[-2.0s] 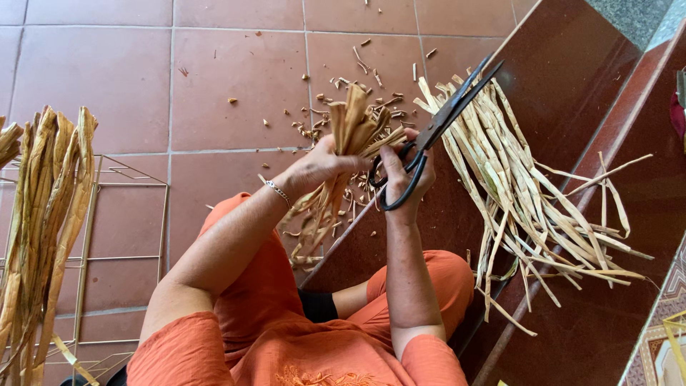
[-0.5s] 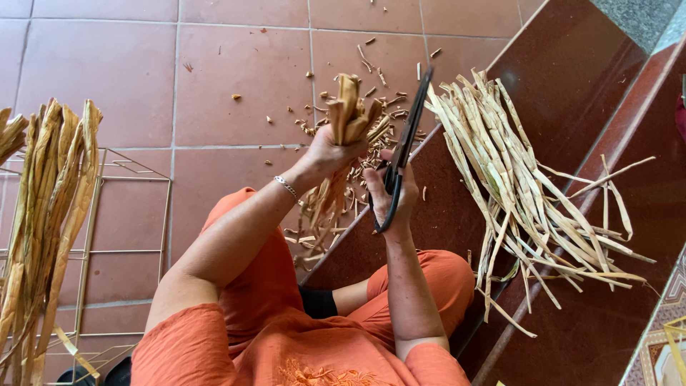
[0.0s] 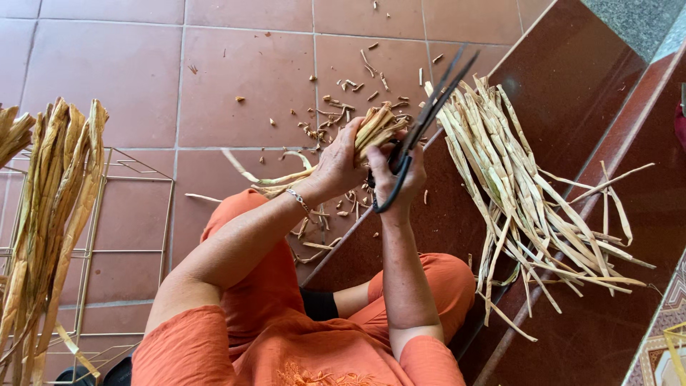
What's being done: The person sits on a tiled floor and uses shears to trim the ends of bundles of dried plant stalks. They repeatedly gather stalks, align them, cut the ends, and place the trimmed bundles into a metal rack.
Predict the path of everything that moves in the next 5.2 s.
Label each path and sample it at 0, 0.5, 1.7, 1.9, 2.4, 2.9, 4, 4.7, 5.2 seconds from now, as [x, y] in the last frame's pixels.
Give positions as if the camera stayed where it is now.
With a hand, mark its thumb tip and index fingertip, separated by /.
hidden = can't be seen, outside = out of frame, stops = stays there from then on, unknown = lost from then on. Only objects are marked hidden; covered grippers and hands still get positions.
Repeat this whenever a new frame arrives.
black metal shears: [412, 139] [432, 137] [382, 159] [384, 156] [399, 151] [409, 132] [410, 130] [425, 130] [419, 130]
left hand: [375, 161]/[366, 117] [373, 163]/[376, 145] [364, 147]/[365, 136] [360, 144]/[362, 134] [366, 148]/[365, 139] [368, 164]/[361, 118] [371, 155]/[348, 105] [367, 152]/[376, 135] [372, 154]/[378, 138]
right hand: [374, 147]/[392, 130] [395, 145]/[407, 128] [383, 173]/[366, 158] [390, 173]/[370, 153] [385, 166]/[380, 155] [366, 146]/[388, 129] [369, 145]/[384, 133] [386, 141]/[401, 126] [383, 143]/[399, 125]

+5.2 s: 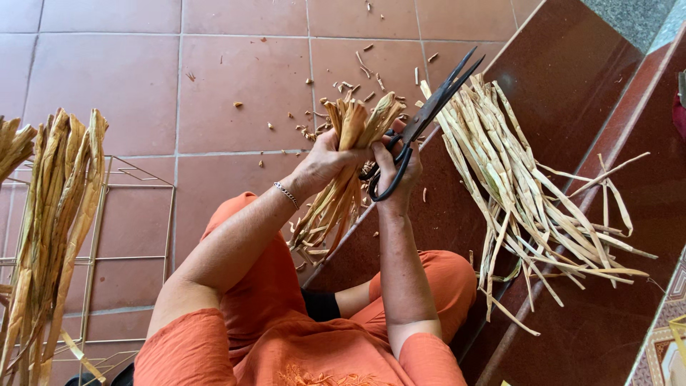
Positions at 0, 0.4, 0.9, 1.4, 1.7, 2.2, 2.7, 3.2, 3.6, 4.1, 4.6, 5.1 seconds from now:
black metal shears: [414, 129] [414, 139] [382, 150] [383, 149] [390, 152] [397, 149] [426, 188] [434, 195] stops
bundle of tan dried stalks: [346, 164] [342, 160] [335, 156] [334, 156] [334, 157] [333, 154] [311, 132] [294, 132] [324, 146] [327, 139] [331, 146] [328, 148]
left hand: [369, 154]/[374, 138] [360, 141]/[363, 138] [354, 141]/[354, 132] [352, 143]/[352, 136] [351, 143]/[352, 135] [364, 147]/[362, 131] [342, 103]/[339, 89] [319, 92]/[320, 83] [342, 121]/[342, 112] [321, 97]/[336, 110] [338, 122]/[344, 121] [319, 110]/[340, 114]
right hand: [380, 143]/[396, 124] [384, 146]/[397, 129] [380, 166]/[376, 142] [382, 164]/[369, 155] [383, 165]/[372, 158] [390, 170]/[406, 140] [415, 191]/[433, 175] [422, 203]/[438, 191] [325, 155]/[336, 134] [339, 134]/[340, 129] [342, 132]/[337, 128] [314, 150]/[331, 110]

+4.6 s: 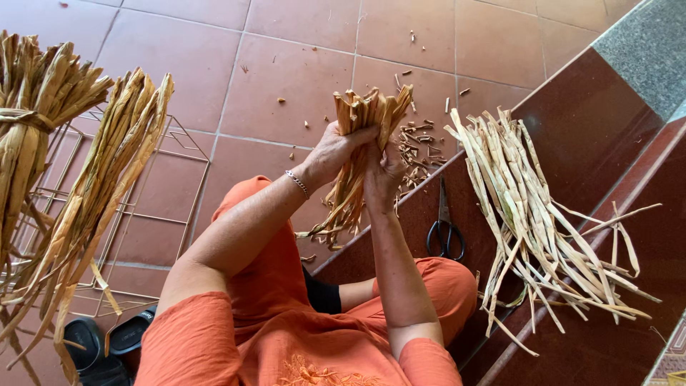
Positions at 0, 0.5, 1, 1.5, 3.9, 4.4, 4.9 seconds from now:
bundle of tan dried stalks: [360, 150] [359, 151] [362, 158] [369, 159] hidden [86, 181] hidden
left hand: [373, 128]/[377, 128] [359, 114]/[374, 121] [358, 118]/[369, 111] [369, 138]/[373, 126] unknown
right hand: [374, 139]/[369, 135] [346, 151]/[370, 116] [358, 159]/[359, 150] [351, 168]/[353, 153] [362, 195]/[361, 195] [359, 211]/[360, 207] [357, 213]/[358, 208]

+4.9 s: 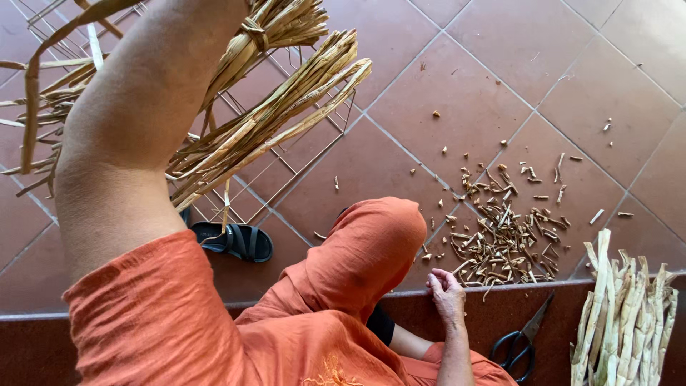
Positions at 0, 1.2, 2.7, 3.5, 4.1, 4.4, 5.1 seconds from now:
bundle of pale dried stalks: [624, 325] [624, 325] [589, 356] [661, 364] [572, 313] [575, 307] [579, 316]
right hand: [428, 271]/[430, 266] [424, 270]/[428, 263] [533, 334]/[574, 343] [595, 335]/[611, 330] [519, 321]/[526, 320] [513, 335]/[519, 328] [535, 327]/[537, 319]

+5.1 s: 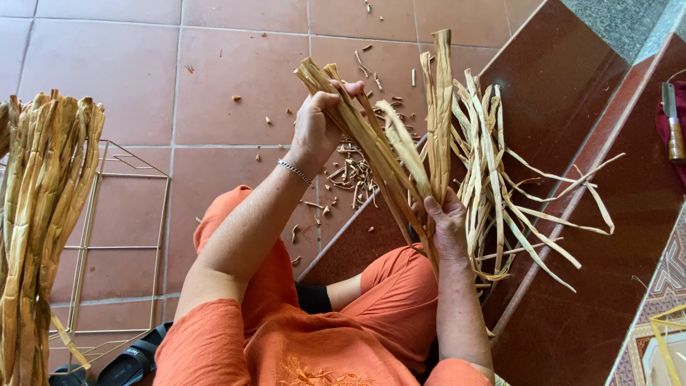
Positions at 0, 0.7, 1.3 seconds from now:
bundle of pale dried stalks: [413, 172] [399, 169] [399, 168]
left hand: [333, 98]/[338, 85] [367, 120]/[371, 104] [383, 137]/[390, 130]
right hand: [422, 199]/[422, 191] [396, 192]/[403, 179] [397, 177]/[404, 172]

